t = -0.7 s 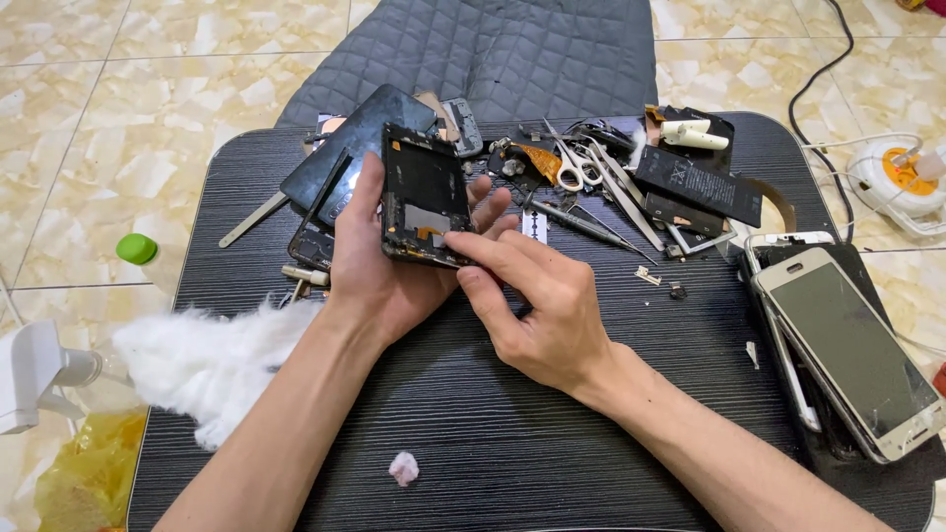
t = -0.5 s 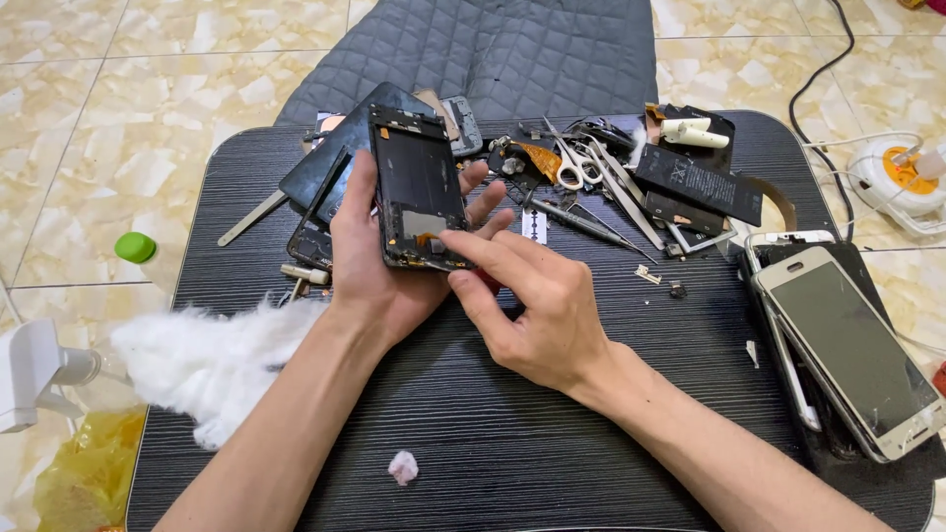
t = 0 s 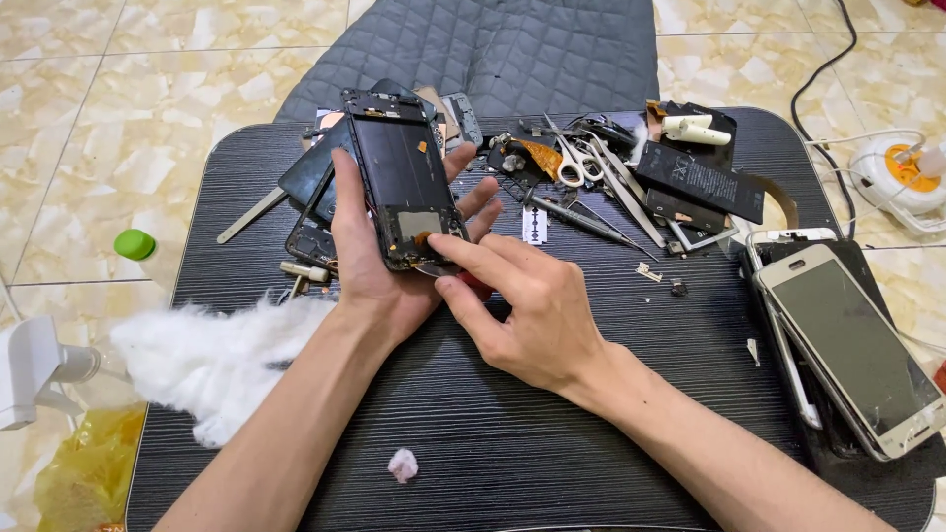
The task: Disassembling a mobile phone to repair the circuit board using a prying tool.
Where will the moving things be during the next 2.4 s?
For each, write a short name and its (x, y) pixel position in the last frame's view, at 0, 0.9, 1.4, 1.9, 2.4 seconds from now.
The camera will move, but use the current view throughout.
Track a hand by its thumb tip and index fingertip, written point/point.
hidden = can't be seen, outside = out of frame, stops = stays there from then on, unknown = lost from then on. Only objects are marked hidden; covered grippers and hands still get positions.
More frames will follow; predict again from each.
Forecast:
black opened phone frame: (405, 180) (410, 170) (413, 172) (428, 173) (407, 178)
left hand: (335, 151)/(464, 147) (345, 143)/(454, 134) (354, 142)/(458, 143) (379, 143)/(469, 153) (353, 149)/(437, 149)
right hand: (446, 281)/(434, 240) (452, 272)/(450, 274) (455, 268)/(452, 275) (455, 272)/(472, 295) (453, 262)/(457, 274)

